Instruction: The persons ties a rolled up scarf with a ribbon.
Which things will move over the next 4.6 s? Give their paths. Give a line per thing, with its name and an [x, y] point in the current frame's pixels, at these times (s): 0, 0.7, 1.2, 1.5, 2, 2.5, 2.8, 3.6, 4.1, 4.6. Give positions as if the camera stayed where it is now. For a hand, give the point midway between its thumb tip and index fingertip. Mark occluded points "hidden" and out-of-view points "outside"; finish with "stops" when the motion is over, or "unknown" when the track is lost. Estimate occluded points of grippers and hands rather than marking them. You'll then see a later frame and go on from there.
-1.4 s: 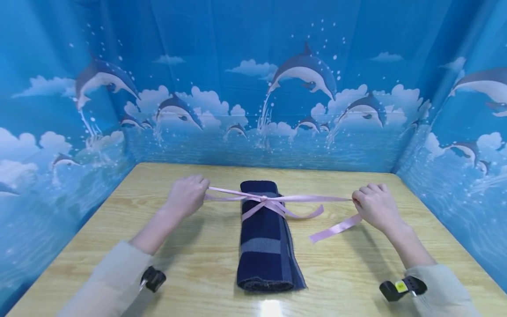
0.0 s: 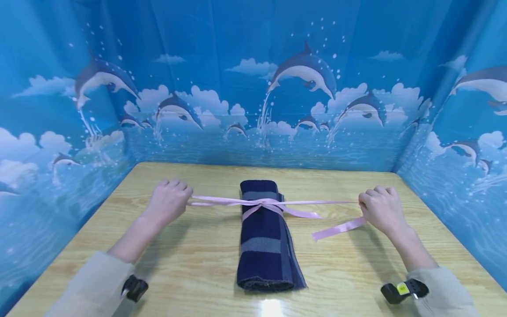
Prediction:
left hand: [182, 195] [179, 206] [178, 209] [179, 208] [173, 199] [158, 192] [157, 198] [156, 206] [167, 210] [196, 203]
right hand: [367, 203] [371, 211] [373, 214] [373, 214] [373, 211] [384, 207] [388, 203] [384, 215] [372, 218] [360, 214]

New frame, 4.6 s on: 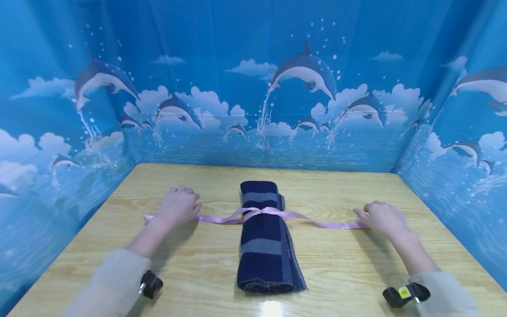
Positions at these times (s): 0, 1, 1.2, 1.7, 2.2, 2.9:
left hand: [195, 204] [237, 216] [237, 216] [234, 213] [230, 206] unknown
right hand: [360, 215] [302, 217] [300, 219] [303, 218] [306, 213] unknown

